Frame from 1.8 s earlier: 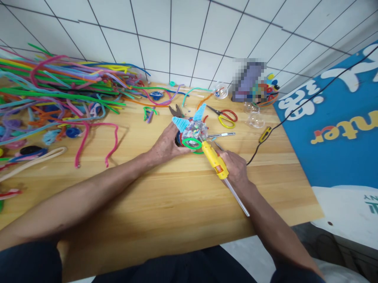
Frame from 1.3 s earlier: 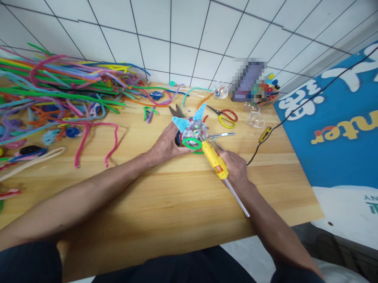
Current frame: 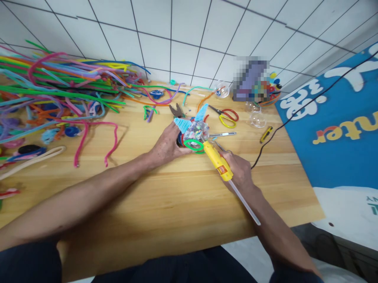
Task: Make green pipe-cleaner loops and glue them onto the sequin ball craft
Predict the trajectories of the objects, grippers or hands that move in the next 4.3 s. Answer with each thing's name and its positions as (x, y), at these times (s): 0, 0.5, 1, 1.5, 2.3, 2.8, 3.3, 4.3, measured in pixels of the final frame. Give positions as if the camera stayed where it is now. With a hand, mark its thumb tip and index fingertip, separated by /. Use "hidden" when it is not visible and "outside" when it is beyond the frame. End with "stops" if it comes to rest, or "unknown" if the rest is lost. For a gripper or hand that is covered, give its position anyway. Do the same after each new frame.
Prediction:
yellow hot glue gun: (218, 161) (232, 161) (232, 157) (226, 157) (263, 133) (252, 139) (250, 136) (250, 136)
slim silver craft knife: (224, 134) (224, 134) (224, 134) (224, 134) (224, 134) (224, 134) (218, 135) (218, 145)
right hand: (219, 160)/(213, 156) (223, 159)/(222, 151) (221, 158)/(222, 157) (217, 159)/(220, 161) (254, 127)/(251, 137) (248, 142)/(250, 144) (224, 139)/(221, 134) (220, 145)/(220, 149)

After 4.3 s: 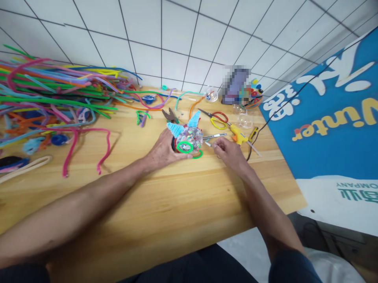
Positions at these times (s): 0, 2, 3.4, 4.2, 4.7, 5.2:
right hand: (212, 146)/(213, 149) (202, 144)/(200, 147) (202, 145)/(200, 146) (204, 147)/(203, 147) (202, 145)/(199, 146) (205, 147)/(202, 147)

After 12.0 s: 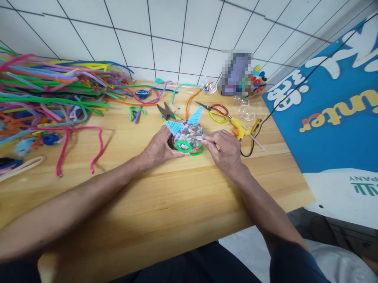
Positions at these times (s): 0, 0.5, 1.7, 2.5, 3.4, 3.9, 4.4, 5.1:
sequin ball craft with blue ears: (187, 137) (187, 137) (187, 137) (189, 137) (189, 139) (188, 142) (188, 148) (189, 145)

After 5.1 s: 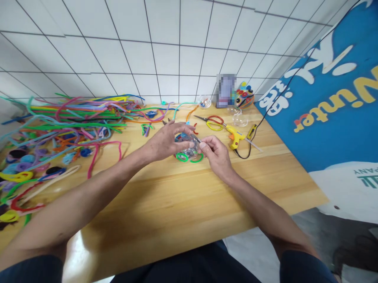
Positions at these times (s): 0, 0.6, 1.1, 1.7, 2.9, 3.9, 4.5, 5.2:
slim silver craft knife: (201, 142) (205, 137) (216, 133) (218, 141) stops
left hand: (193, 144)/(193, 138) (187, 139)/(186, 141) (183, 129)/(186, 132) (178, 144)/(186, 143) (179, 141)/(180, 143) (175, 142)/(174, 146) (178, 144)/(180, 143) (182, 149)/(179, 153)
right hand: (199, 143)/(200, 146) (205, 140)/(206, 143) (214, 136)/(215, 133) (181, 160)/(190, 133) (180, 158)/(187, 132) (177, 158)/(186, 132) (178, 156)/(188, 133) (179, 153)/(192, 132)

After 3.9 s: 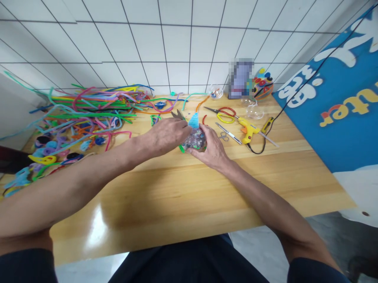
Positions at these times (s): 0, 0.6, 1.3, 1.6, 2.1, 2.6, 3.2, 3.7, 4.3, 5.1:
left hand: (184, 133)/(183, 137) (187, 135)/(188, 135) (191, 140)/(188, 145) (176, 121)/(172, 129) (174, 129)/(162, 127) (168, 98)/(163, 111) (170, 107)/(173, 110) (200, 156)/(196, 127) stops
right hand: (185, 150)/(195, 123) (186, 148)/(197, 124) (188, 145)/(202, 124) (190, 145)/(204, 123) (193, 145)/(205, 124) (192, 146)/(204, 124) (194, 145)/(207, 123) (192, 150)/(205, 125) (228, 119)/(228, 119) (199, 157)/(206, 146)

